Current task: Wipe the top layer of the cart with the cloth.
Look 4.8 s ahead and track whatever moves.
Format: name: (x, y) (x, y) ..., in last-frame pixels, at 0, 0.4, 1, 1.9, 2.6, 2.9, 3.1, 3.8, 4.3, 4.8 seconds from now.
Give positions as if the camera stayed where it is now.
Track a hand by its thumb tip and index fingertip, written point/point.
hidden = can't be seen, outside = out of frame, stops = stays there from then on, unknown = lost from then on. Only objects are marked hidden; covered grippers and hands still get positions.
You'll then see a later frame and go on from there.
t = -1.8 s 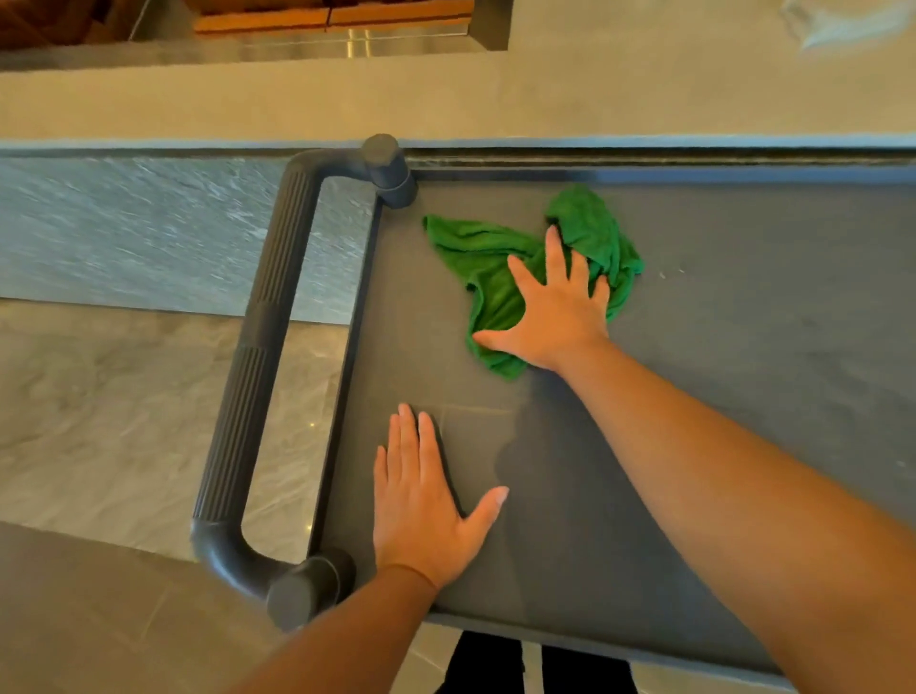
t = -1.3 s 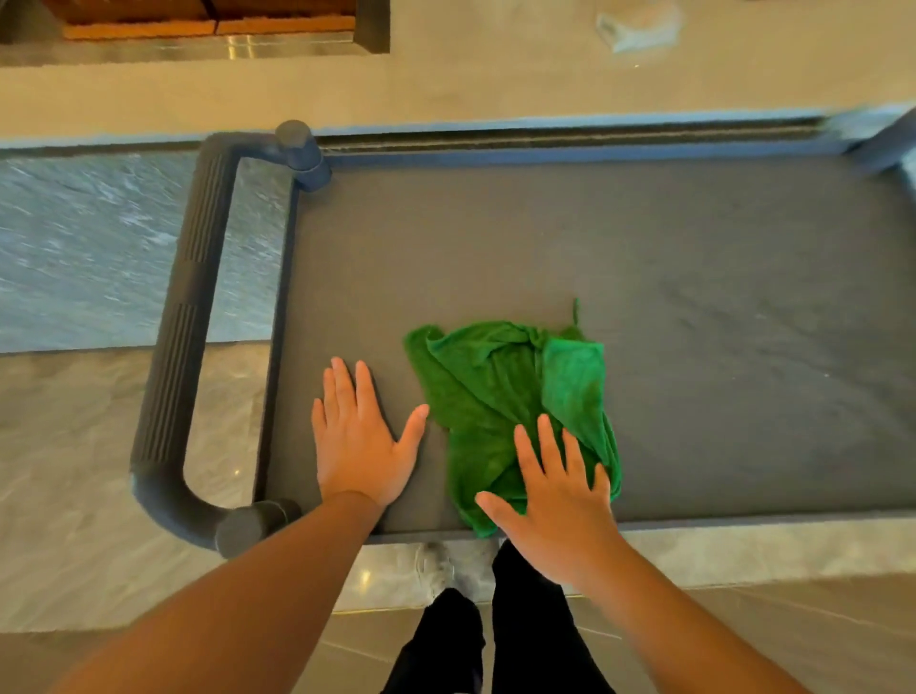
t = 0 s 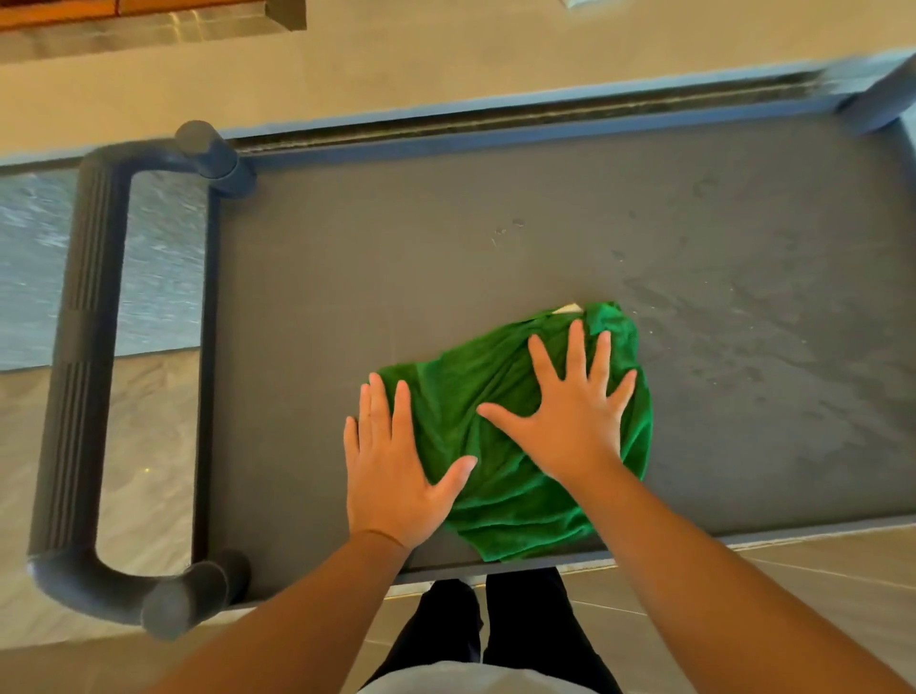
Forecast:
green cloth: (518, 426) (518, 442) (494, 255) (526, 422) (495, 323) (477, 246) (472, 241) (492, 382) (439, 427) (358, 382)
left hand: (469, 446)/(400, 383) (476, 454)/(411, 384) (479, 448)/(417, 380) (477, 447)/(410, 378) (469, 427)/(402, 359) (469, 428)/(403, 360) (471, 430)/(400, 356) (453, 413)/(376, 353) (399, 421)/(330, 354) (344, 482)/(269, 433)
right hand: (486, 398)/(542, 329) (449, 472)/(497, 403) (428, 212)/(487, 165) (452, 436)/(494, 358) (431, 295)/(472, 233) (413, 220)/(455, 162) (394, 243)/(430, 178) (461, 457)/(482, 370) (329, 495)/(336, 403) (270, 421)/(290, 341)

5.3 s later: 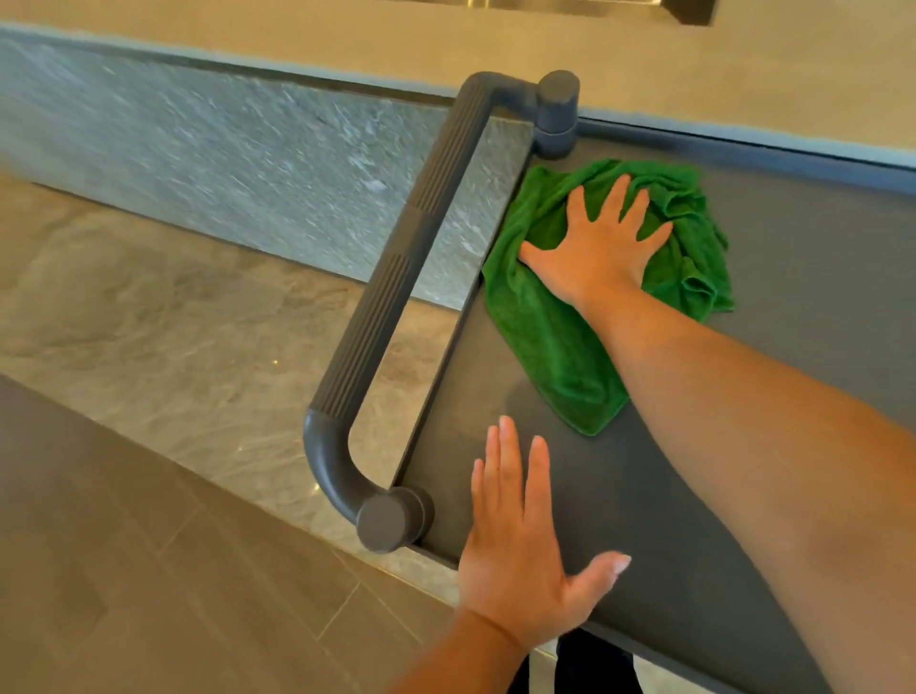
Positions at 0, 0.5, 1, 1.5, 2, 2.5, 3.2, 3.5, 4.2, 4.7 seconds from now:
green cloth: (601, 279) (632, 412) (864, 604) outside outside outside outside outside outside outside
left hand: (619, 538)/(533, 431) (609, 532)/(531, 432) (683, 564)/(573, 435) (791, 458)/(683, 384) (798, 463)/(682, 380) (897, 454)/(763, 379) outside/(767, 378) outside/(767, 380) (910, 461)/(760, 378) outside/(764, 382)
right hand: (515, 245)/(580, 189) (568, 502)/(613, 388) (757, 636)/(886, 545) (895, 525)/outside outside outside outside (875, 272)/outside outside (892, 635)/outside

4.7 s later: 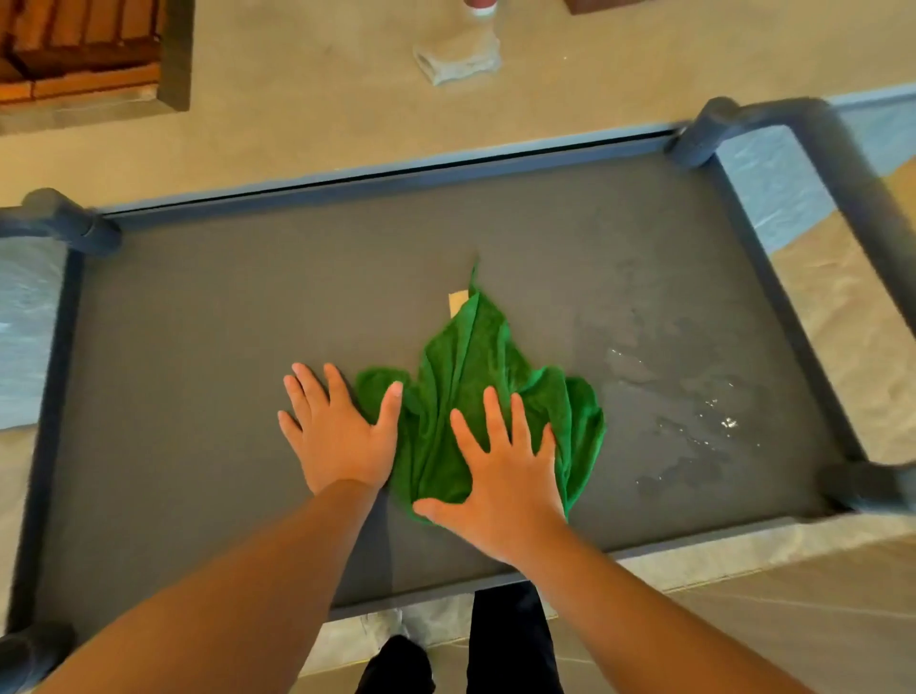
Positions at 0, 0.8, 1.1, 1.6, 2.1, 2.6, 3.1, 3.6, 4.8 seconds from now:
green cloth: (484, 418) (475, 320) (488, 283) (462, 423) (408, 462) (549, 474) (554, 495) (582, 463) (644, 418)
left hand: (393, 383)/(324, 366) (390, 381)/(327, 366) (388, 378)/(327, 364) (371, 380)/(330, 365) (381, 414)/(322, 365) (404, 400)/(314, 367) (490, 491)/(414, 438) (441, 510)/(364, 471) (597, 429)/(509, 366)
right hand: (417, 503)/(456, 408) (420, 305)/(452, 256) (425, 264)/(465, 216) (392, 521)/(397, 413) (345, 531)/(374, 428) (527, 507)/(583, 419) (522, 525)/(585, 441) (555, 452)/(607, 385) (586, 490)/(607, 391)

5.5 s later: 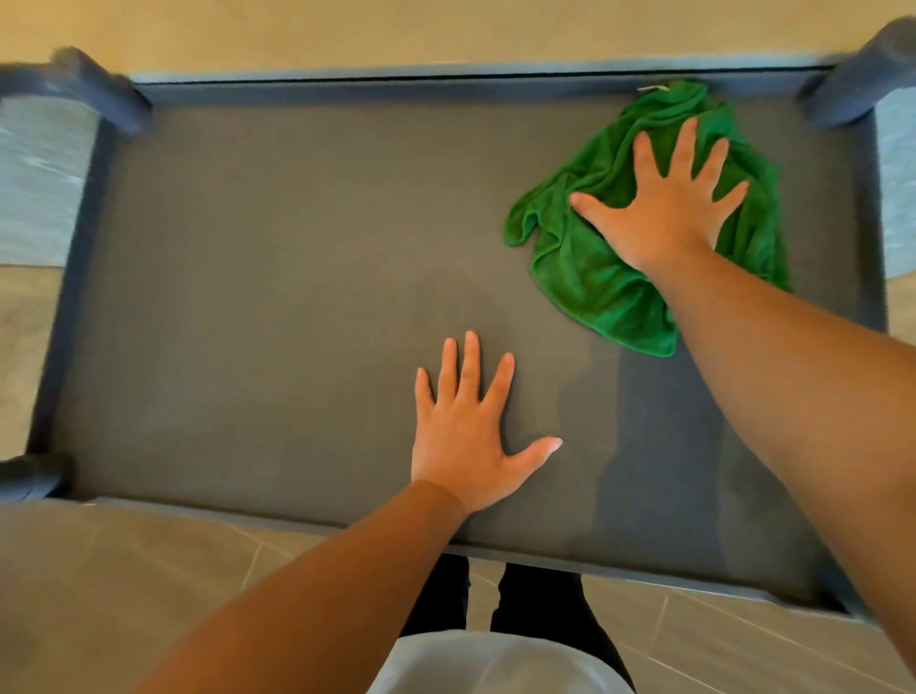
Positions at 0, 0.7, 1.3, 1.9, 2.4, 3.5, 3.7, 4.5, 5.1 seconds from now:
green cloth: (661, 217) (651, 436) (665, 414) (686, 218) (693, 245) (702, 469) (730, 432) (736, 194) (556, 187)
left hand: (552, 432)/(504, 355) (551, 428)/(505, 348) (556, 430)/(504, 358) (549, 423)/(497, 359) (549, 421)/(500, 352) (617, 417)/(560, 346) (615, 421)/(559, 350) (615, 423)/(560, 359) (605, 423)/(553, 363)
right hand: (571, 200)/(644, 139) (581, 526)/(641, 410) (571, 386)/(641, 304) (620, 175)/(665, 112) (607, 297)/(667, 217) (654, 478)/(742, 420) (680, 405)/(770, 350) (668, 175)/(736, 107) (472, 231)/(492, 148)

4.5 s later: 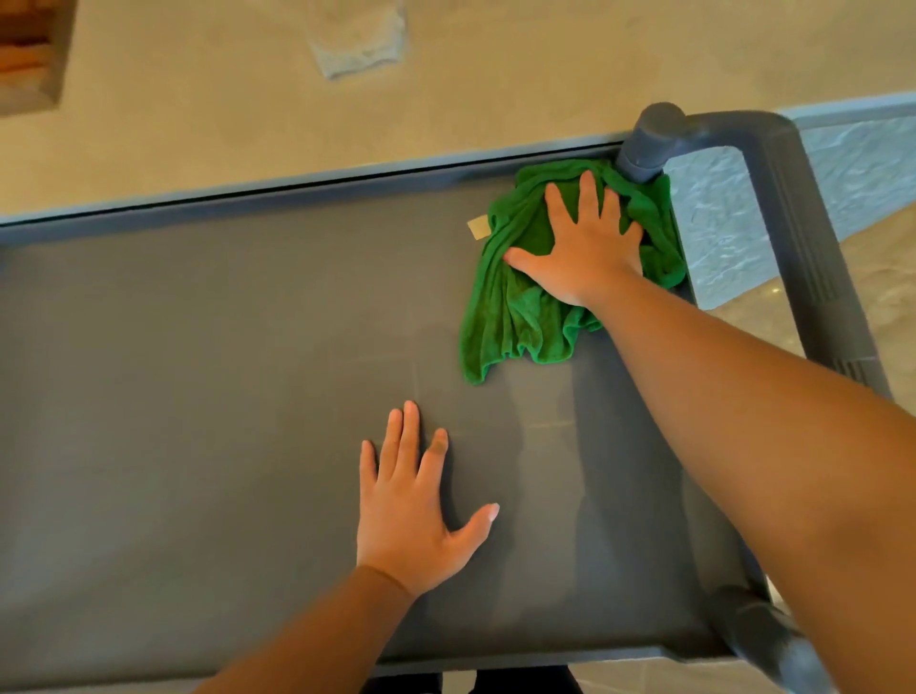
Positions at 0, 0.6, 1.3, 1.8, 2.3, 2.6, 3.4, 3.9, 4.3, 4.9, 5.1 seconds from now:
green cloth: (570, 258) (410, 273) (557, 270) (580, 529) (595, 528) (574, 530) (568, 552) (398, 518) (334, 504) (200, 548) (158, 542)
left hand: (492, 498)/(441, 436) (487, 497)/(437, 440) (489, 486)/(443, 428) (491, 491)/(441, 434) (496, 492)/(440, 431) (501, 494)/(442, 429) (254, 546)/(204, 479) (238, 537)/(206, 475) (159, 576)/(134, 503) (49, 598)/(19, 545) (21, 622)/outside
right hand: (505, 250)/(554, 182) (331, 328)/(344, 245) (520, 302)/(585, 227) (501, 584)/(606, 513) (572, 502)/(684, 487) (487, 524)/(608, 525) (483, 522)/(594, 488) (281, 526)/(349, 442) (266, 523)/(275, 457) (96, 639)/(124, 519) (63, 627)/(58, 530)

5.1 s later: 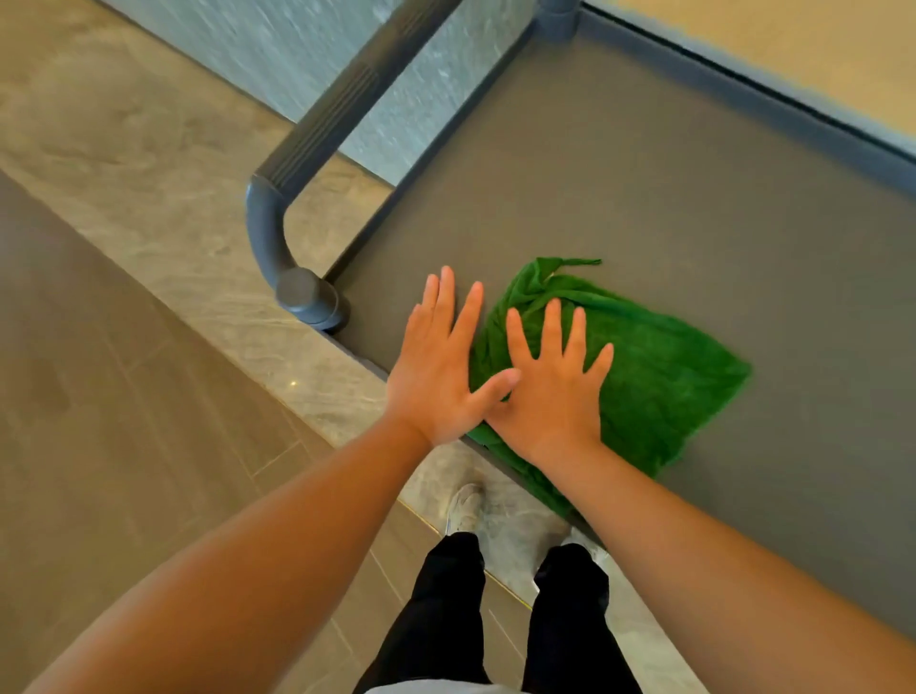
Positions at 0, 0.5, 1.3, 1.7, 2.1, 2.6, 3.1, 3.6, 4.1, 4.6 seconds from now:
green cloth: (601, 379) (535, 296) (494, 270) (533, 200) (543, 190) (565, 163) (632, 180) (669, 205) (616, 410) (670, 486)
left hand: (520, 364)/(475, 284) (520, 360)/(459, 269) (525, 362)/(464, 273) (529, 366)/(477, 296) (586, 247)/(516, 172) (591, 251)/(530, 172) (591, 241)/(525, 171) (582, 235)/(522, 166) (582, 244)/(534, 173) (638, 319)/(580, 247)
right hand: (476, 379)/(517, 303) (444, 288)/(466, 227) (426, 300)/(421, 237) (487, 151)/(514, 96) (496, 179)/(515, 127) (522, 115)/(547, 67) (596, 170)/(631, 121) (603, 208)/(653, 151) (554, 463)/(573, 380) (613, 504)/(653, 430)

